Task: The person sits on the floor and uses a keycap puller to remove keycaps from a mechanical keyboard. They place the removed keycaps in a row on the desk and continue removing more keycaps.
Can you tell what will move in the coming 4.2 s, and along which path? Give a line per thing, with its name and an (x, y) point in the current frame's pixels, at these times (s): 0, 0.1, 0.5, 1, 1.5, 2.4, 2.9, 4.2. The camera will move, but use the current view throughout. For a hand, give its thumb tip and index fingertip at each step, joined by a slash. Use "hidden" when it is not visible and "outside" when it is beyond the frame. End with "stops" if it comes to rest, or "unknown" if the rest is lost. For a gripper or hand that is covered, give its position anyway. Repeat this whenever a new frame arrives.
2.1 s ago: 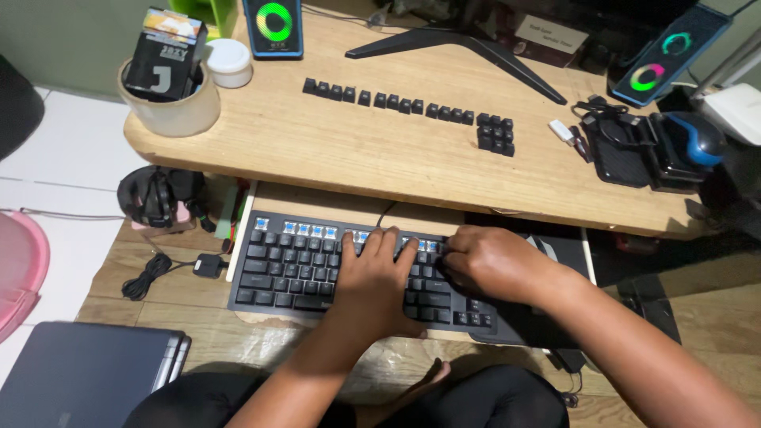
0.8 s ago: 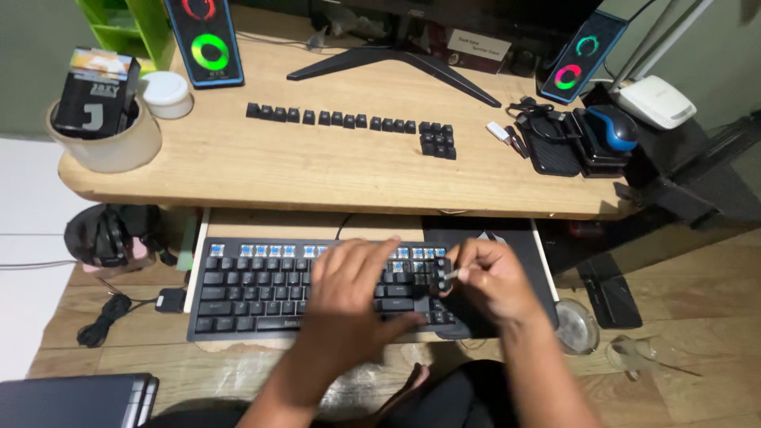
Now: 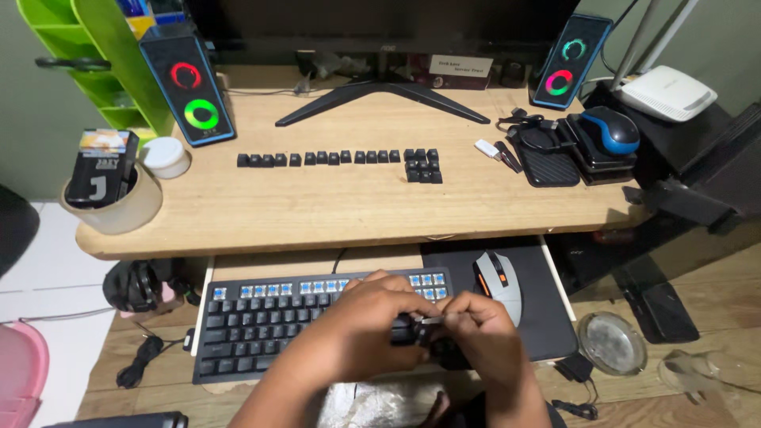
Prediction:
metal keycap puller: (430, 321) (432, 317) (473, 287) (473, 288) (464, 289) (453, 278) hidden hidden
wide black keycap: (404, 329) (400, 324) (393, 212) (384, 185) (390, 162) stops
left hand: (419, 360)/(435, 317) (418, 359)/(434, 316) (406, 228)/(394, 207) (380, 190)/(376, 178) (387, 168)/(385, 157) (381, 178)/(372, 158) (308, 383)/(301, 276) (306, 384)/(297, 282)
right hand: (449, 316)/(447, 323) (451, 311)/(445, 319) (490, 297)/(481, 299) (490, 296)/(482, 300) (483, 302)/(476, 301) (457, 291)/(456, 282) (396, 304)/(400, 294) (374, 304)/(378, 294)

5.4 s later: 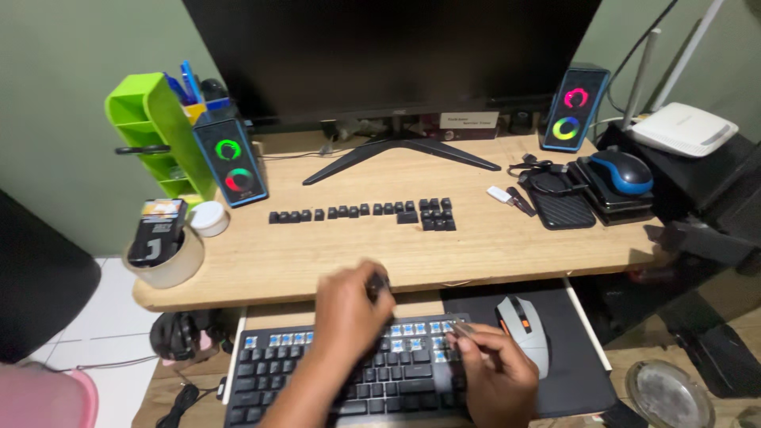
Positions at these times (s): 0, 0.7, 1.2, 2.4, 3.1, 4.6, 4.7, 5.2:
metal keycap puller: (461, 329) (482, 330) (484, 329) hidden (373, 350) (465, 334) (467, 330) (464, 320)
small black keycap: (377, 282) (384, 221) (385, 218) (393, 219) stops
small black keycap: hidden hidden hidden hidden (370, 357) (375, 221) (376, 221) (377, 214)
left hand: (387, 290)/(384, 279) (381, 229)/(374, 228) (384, 224)/(376, 225) outside/(319, 327) outside/(320, 326) (374, 228)/(367, 225) (374, 227)/(366, 224) (377, 218)/(371, 215)
right hand: (463, 340)/(465, 338) (489, 346)/(488, 343) (490, 341)/(489, 338) (388, 356)/(392, 349) (379, 369)/(389, 358) (469, 346)/(473, 344) (471, 346)/(476, 342) (468, 332)/(471, 327)

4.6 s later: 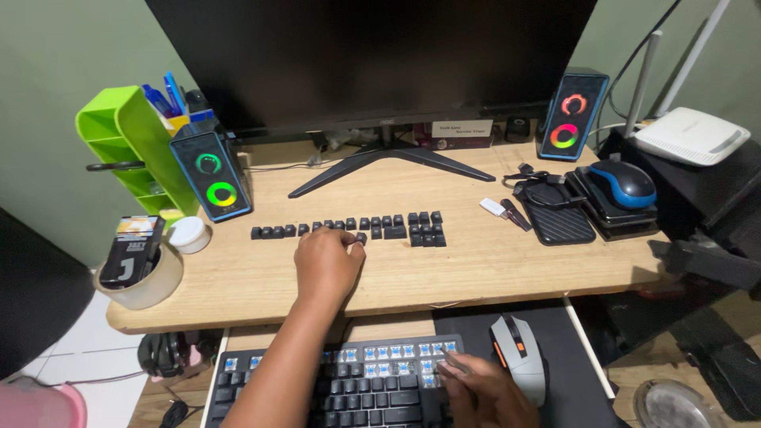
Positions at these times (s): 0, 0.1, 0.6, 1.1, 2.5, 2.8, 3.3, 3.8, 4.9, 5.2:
metal keycap puller: (452, 360) (453, 357) (449, 347) hidden hidden (342, 383) (396, 377) (441, 372) (432, 362) (416, 363)
small black keycap: hidden hidden hidden hidden hidden (345, 380) (369, 408) (352, 272) (350, 235) (359, 237)
left hand: (358, 246)/(351, 242) (359, 245)/(350, 241) (361, 236)/(355, 232) outside/(309, 345) outside/(302, 350) outside/(300, 351) outside/(347, 412) (349, 287)/(348, 272) (350, 247)/(340, 242) (332, 414)/(316, 331)
right hand: (455, 374)/(460, 372) (458, 374)/(462, 370) (453, 360)/(456, 355) (380, 380)/(387, 369) (361, 388)/(361, 376) (350, 405)/(366, 391) (374, 411)/(382, 404) (434, 392)/(443, 388) (436, 384)/(441, 374) (376, 390)/(384, 377)

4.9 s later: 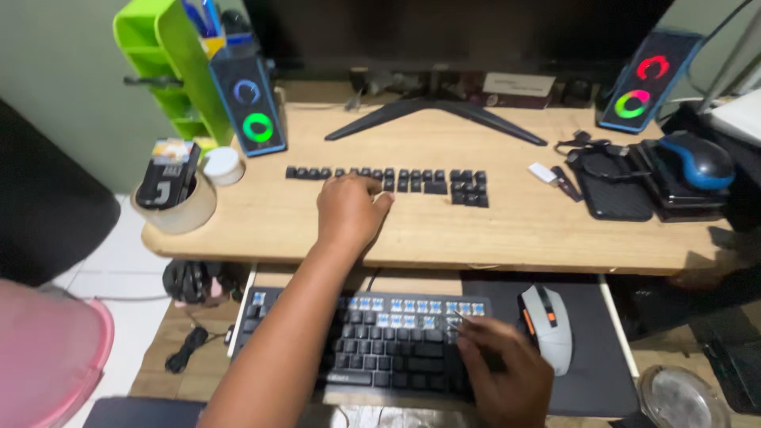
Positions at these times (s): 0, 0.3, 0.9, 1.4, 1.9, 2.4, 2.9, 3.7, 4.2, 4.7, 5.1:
metal keycap puller: (464, 319) (450, 317) (415, 314) (382, 310) (421, 330) (450, 344) (478, 336) (448, 326) hidden hidden hidden
small black keycap: hidden hidden hidden (384, 306) (386, 389) (382, 284) (379, 200) (388, 187) stops
left hand: (389, 197)/(379, 191) (362, 354)/(351, 275) (306, 403)/(312, 292) (305, 401)/(312, 291) (378, 406)/(370, 377) (391, 293)/(385, 283) (376, 209)/(366, 200) (368, 225)/(360, 212) (307, 401)/(314, 296) stops
right hand: (466, 340)/(472, 331) (405, 338)/(413, 327) (380, 337)/(385, 325) (387, 330)/(405, 325) (396, 405)/(396, 392) (452, 361)/(458, 356) (485, 354)/(491, 351) (450, 347)/(457, 340) (377, 335)/(383, 323) (369, 339)/(375, 327) (368, 336)/(367, 323)

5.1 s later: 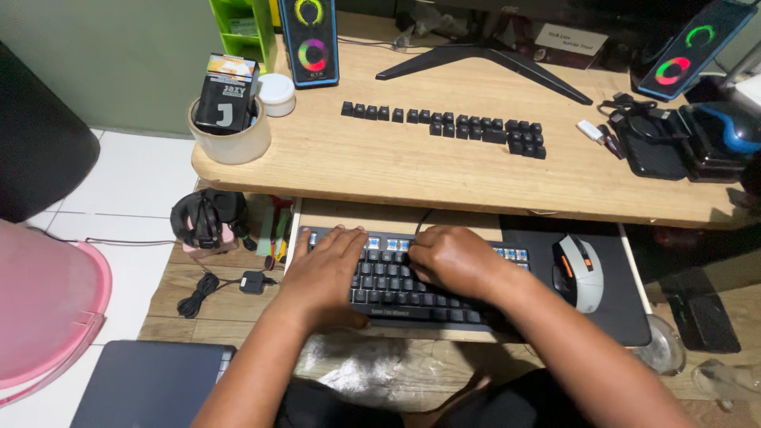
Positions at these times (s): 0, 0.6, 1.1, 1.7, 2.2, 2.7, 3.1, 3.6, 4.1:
metal keycap puller: hidden (523, 230) (520, 257) (519, 278) (515, 269) (517, 271) (523, 270) (490, 276) (494, 275)
small black keycap: hidden (500, 236) (459, 183) (428, 143) (432, 130) (428, 126) (435, 122) stops
left hand: (362, 328)/(360, 232) (367, 328)/(370, 234) (447, 355)/(446, 334) (432, 151)/(422, 140) (429, 138)/(416, 132) (432, 134)/(412, 129) (433, 138)/(418, 116) (434, 142)/(440, 109) (426, 139)/(429, 109)
right hand: (416, 272)/(416, 260) (532, 256)/(556, 255) (451, 357)/(460, 349) (513, 292)/(525, 286) (517, 284)/(526, 282) (517, 284)/(527, 284) (523, 283)/(532, 283) (496, 293)/(507, 289) (498, 289)/(509, 286)

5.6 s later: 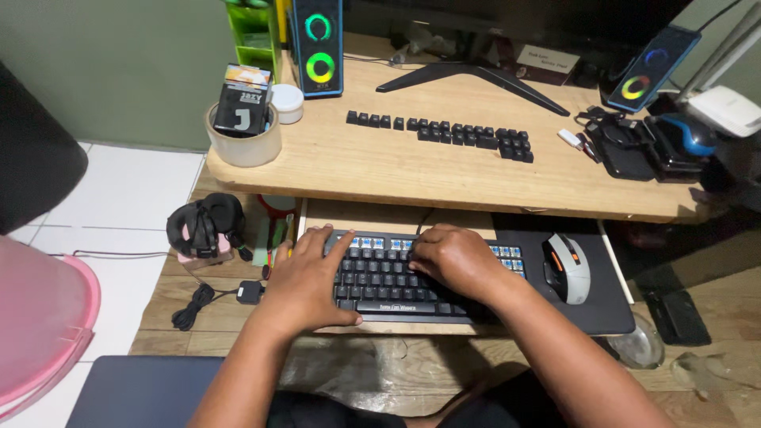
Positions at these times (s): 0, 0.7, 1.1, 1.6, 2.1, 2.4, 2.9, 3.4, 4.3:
metal keycap puller: hidden (434, 213) (469, 253) (473, 269) (507, 272) (509, 271) (515, 267) (491, 264) hidden
small black keycap: hidden (423, 216) (456, 253) (455, 268) (413, 137) (409, 131) (413, 128) (419, 128) (419, 128)
left hand: (354, 325)/(350, 228) (355, 326)/(338, 231) (416, 314)/(405, 237) (463, 275)/(457, 259) (420, 146)/(401, 138) (411, 137)/(395, 136) (415, 135)/(401, 135) (423, 138)/(412, 125) (363, 328)/(365, 229)
right hand: (413, 268)/(420, 259) (430, 225)/(444, 222) (466, 260)/(475, 259) (472, 279)/(490, 274) (505, 280)/(516, 279) (501, 281)/(510, 280) (512, 277)/(519, 276) (493, 279)/(501, 276) (405, 270)/(408, 258)

